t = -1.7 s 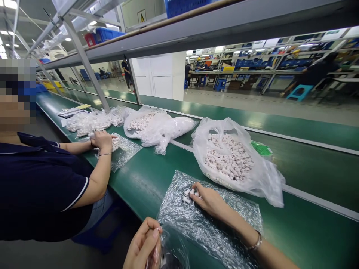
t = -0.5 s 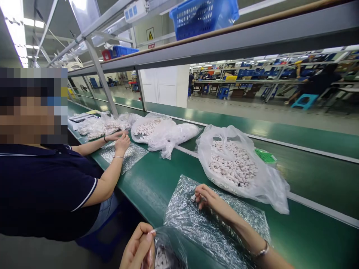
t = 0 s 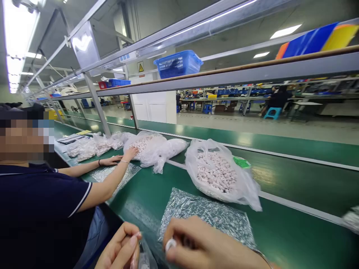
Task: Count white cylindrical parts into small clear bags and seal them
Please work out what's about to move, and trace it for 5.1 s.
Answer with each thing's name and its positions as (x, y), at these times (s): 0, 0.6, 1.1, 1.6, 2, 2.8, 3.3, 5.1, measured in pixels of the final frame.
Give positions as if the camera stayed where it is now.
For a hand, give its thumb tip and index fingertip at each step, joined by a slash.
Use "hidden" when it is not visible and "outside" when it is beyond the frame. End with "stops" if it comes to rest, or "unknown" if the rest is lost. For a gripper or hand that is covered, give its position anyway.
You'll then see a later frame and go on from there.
small clear plastic bag: hidden (230, 220) (288, 207) (292, 215) (294, 215) (283, 208) (275, 205) (308, 229)
right hand: (167, 250)/(168, 249) (227, 237)/(223, 238) outside (356, 243)/(334, 206) (339, 255)/(326, 214) (292, 242)/(278, 209) unknown

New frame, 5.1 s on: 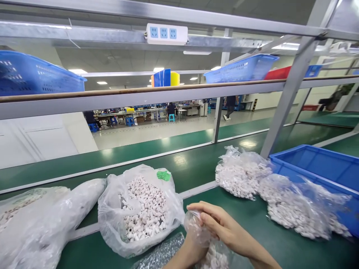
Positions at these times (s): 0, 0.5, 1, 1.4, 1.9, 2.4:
small clear plastic bag: (210, 248) (213, 246) (217, 264) (215, 253) (210, 252) (210, 251)
right hand: (201, 213)/(188, 208) (215, 212)/(200, 194) (205, 215)/(198, 197) (218, 211)/(209, 219) (214, 219)/(205, 220) (213, 225)/(204, 223)

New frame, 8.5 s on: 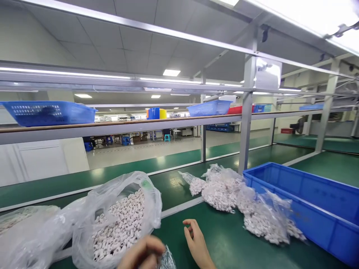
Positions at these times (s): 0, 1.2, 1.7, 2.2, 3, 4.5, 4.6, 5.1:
handful of white cylindrical parts: hidden hidden (121, 217) (111, 243) outside outside outside outside
left hand: (143, 237)/(146, 231) (133, 214)/(129, 211) (123, 202)/(124, 203) unknown
right hand: (187, 226)/(183, 224) (177, 239)/(172, 235) (174, 240)/(169, 237) (169, 246)/(166, 243) outside outside outside outside

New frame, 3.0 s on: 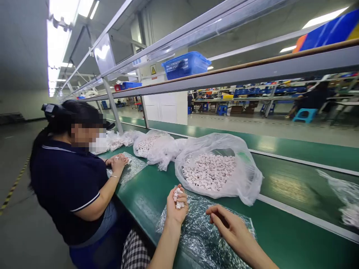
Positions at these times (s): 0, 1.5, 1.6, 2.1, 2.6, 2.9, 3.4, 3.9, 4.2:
handful of white cylindrical parts: (179, 198) (162, 222) (164, 211) (180, 207) (179, 209) (177, 210) (180, 214) (180, 214) (181, 219)
left hand: (177, 188)/(179, 186) (163, 208)/(167, 204) (164, 204)/(169, 200) (181, 194)/(185, 198) (179, 195)/(184, 200) (179, 198)/(184, 200) (182, 199)/(188, 203) (180, 196)/(190, 204) (181, 197)/(191, 208)
right hand: (211, 213)/(208, 216) (188, 201)/(188, 203) (187, 201)/(188, 203) (186, 201)/(185, 200) (188, 198)/(189, 202) (195, 200)/(195, 202) (189, 203)/(190, 202) (187, 201)/(189, 202) (186, 198)/(189, 204)

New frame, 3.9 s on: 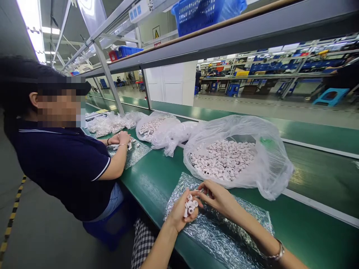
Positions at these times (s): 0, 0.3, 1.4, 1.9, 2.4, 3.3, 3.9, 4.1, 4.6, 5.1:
handful of white cylindrical parts: (190, 206) (191, 211) (187, 203) (187, 206) (190, 208) (191, 208) (190, 208) (192, 206) (199, 202) (199, 202)
left hand: (190, 187)/(201, 195) (191, 188)/(202, 200) (189, 188)/(195, 193) (190, 189)/(196, 194) (192, 189)/(197, 199) (190, 188)/(196, 189) (189, 188)/(194, 190) (185, 187)/(191, 189) (176, 185)/(185, 185) (188, 185)/(195, 186)
right hand: (198, 192)/(200, 193) (198, 190)/(200, 196) (199, 190)/(201, 194) (202, 191)/(202, 190) (192, 207)/(195, 206) (194, 201)/(197, 206) (193, 209)/(194, 210) (197, 204)/(198, 205) (203, 195)/(201, 196) (215, 172)/(214, 174)

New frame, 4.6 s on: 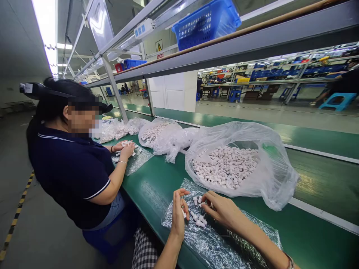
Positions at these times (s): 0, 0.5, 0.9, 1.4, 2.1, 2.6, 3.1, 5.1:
white cylindrical part: hidden hidden hidden hidden (201, 175) (201, 186) hidden hidden
left hand: (177, 193)/(187, 192) (189, 193)/(196, 194) (199, 180)/(203, 179) (196, 182)/(197, 184) (196, 182)/(197, 184) (196, 181)/(197, 184) (198, 186)/(197, 190) (149, 148)/(146, 150)
right hand: (204, 203)/(203, 205) (217, 180)/(216, 182) (207, 173)/(210, 176) (211, 180)/(212, 179) (201, 174)/(202, 177) (201, 187)/(204, 189) (204, 182)/(203, 185) (207, 177)/(210, 179)

